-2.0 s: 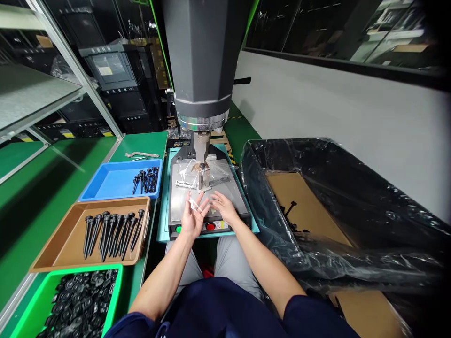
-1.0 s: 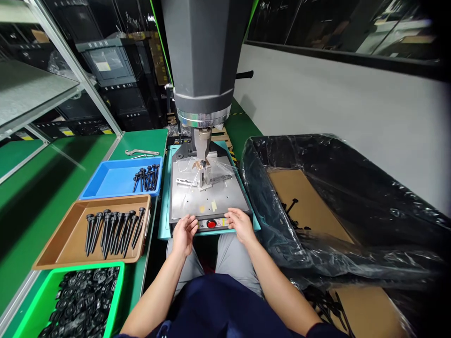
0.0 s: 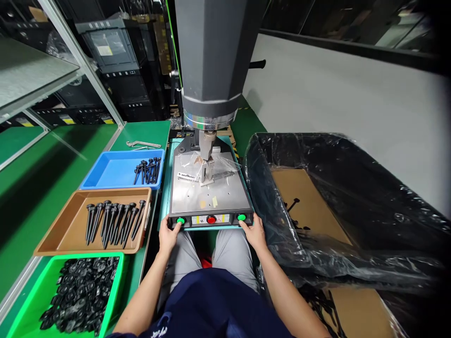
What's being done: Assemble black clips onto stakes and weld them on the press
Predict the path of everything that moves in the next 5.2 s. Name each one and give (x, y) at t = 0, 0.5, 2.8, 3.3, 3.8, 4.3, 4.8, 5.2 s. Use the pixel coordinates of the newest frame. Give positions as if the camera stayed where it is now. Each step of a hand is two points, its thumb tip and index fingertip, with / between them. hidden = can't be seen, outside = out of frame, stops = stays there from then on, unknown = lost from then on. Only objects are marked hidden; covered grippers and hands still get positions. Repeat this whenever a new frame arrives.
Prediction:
clear plastic film: (205, 171) (205, 171) (198, 174) (191, 182) (190, 172) (190, 171) (195, 173) (204, 168)
black stake with clip: (205, 170) (205, 170) (205, 170) (204, 170) (204, 168) (203, 189) (210, 231) (212, 233)
left hand: (180, 222)/(171, 215) (178, 220)/(173, 214) (183, 189)/(179, 191) (186, 190)/(183, 191) (184, 179)/(181, 183) (180, 179)/(178, 182) (175, 197)/(169, 194) (215, 238)/(213, 226)

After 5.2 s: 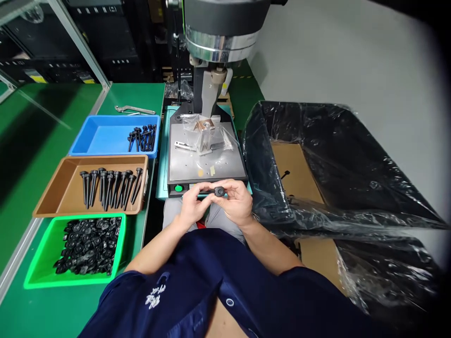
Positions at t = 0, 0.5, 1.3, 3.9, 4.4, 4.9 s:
black stake with clip: (214, 192) (215, 192) (204, 189) hidden hidden hidden
left hand: (215, 198)/(212, 188) (213, 195)/(214, 192) (194, 183)/(196, 177) unknown
right hand: (210, 200)/(221, 188) (208, 198)/(216, 187) (212, 198)/(210, 195) unknown

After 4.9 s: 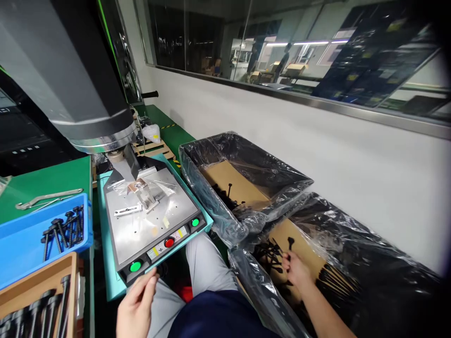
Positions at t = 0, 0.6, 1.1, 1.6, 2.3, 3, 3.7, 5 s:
black stake with clip: (290, 253) (195, 244) (158, 270) (164, 267) (168, 261) (174, 264) (166, 254) (185, 270)
left hand: (156, 281)/(155, 273) (163, 264)/(160, 253) (146, 279)/(141, 272) (155, 270)/(154, 263) (160, 263)/(160, 261) (169, 256)/(165, 240) (170, 257)/(166, 237) (142, 233)/(139, 234)
right hand: (283, 246)/(289, 252) (194, 249)/(194, 250) (163, 272)/(161, 272) (168, 268)/(164, 270) (172, 265)/(170, 271) (168, 261)/(170, 262) (166, 259)/(169, 253) (178, 246)/(178, 245)

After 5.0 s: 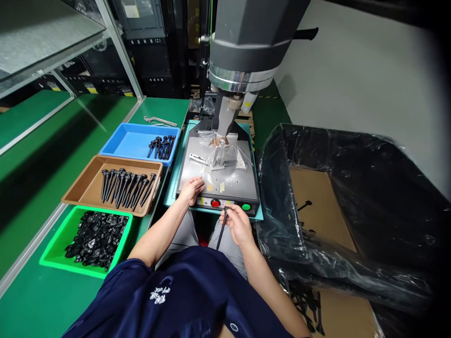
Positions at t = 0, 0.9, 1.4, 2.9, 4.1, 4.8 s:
clear plastic film: (218, 155) (215, 156) (212, 153) (209, 152) (211, 154) (206, 151)
black stake with clip: (222, 228) (205, 199) (209, 183) (217, 149) stops
left hand: (203, 178)/(200, 178) (202, 181)/(197, 165) (209, 184)/(203, 165) (211, 178)/(207, 162) (200, 184)/(195, 172) (174, 162)/(168, 156)
right hand: (227, 208)/(226, 207) (201, 179)/(202, 174) (208, 170)/(209, 163) (220, 139)/(220, 137) (238, 166)/(235, 165) (245, 147)/(238, 150)

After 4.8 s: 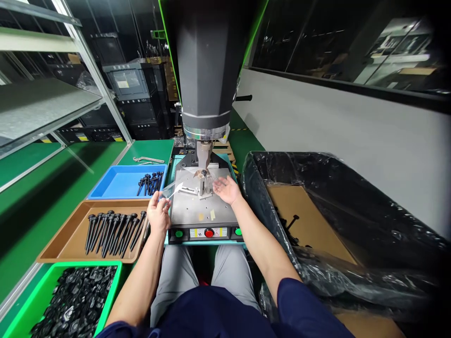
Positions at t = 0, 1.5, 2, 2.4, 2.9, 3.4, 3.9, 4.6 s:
left hand: (165, 197)/(158, 192) (165, 201)/(157, 197) (162, 201)/(153, 196) (162, 200)/(153, 196) (161, 198)/(156, 196) (160, 200)/(156, 197) (161, 200)/(157, 198) (164, 203)/(161, 201)
right hand: (226, 176)/(221, 179) (221, 184)/(225, 184) (220, 190)/(223, 190) (221, 191)/(224, 192) (222, 188)/(225, 189) (221, 191)/(224, 193) stops

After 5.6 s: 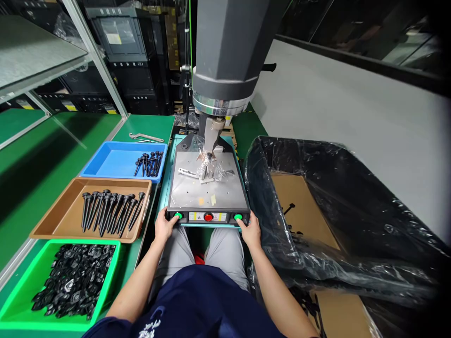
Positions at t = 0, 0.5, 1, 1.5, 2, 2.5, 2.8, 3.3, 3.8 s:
clear plastic film: (207, 170) (207, 170) (207, 170) (207, 170) (208, 178) (206, 180) (210, 178) (207, 181) (205, 183)
left hand: (178, 215)/(170, 207) (177, 216)/(169, 207) (182, 210)/(178, 204) (195, 198)/(195, 191) (190, 199)/(190, 195) (184, 202)/(186, 205) (199, 198)/(201, 192) (199, 197)/(202, 200) (206, 187)/(207, 189)

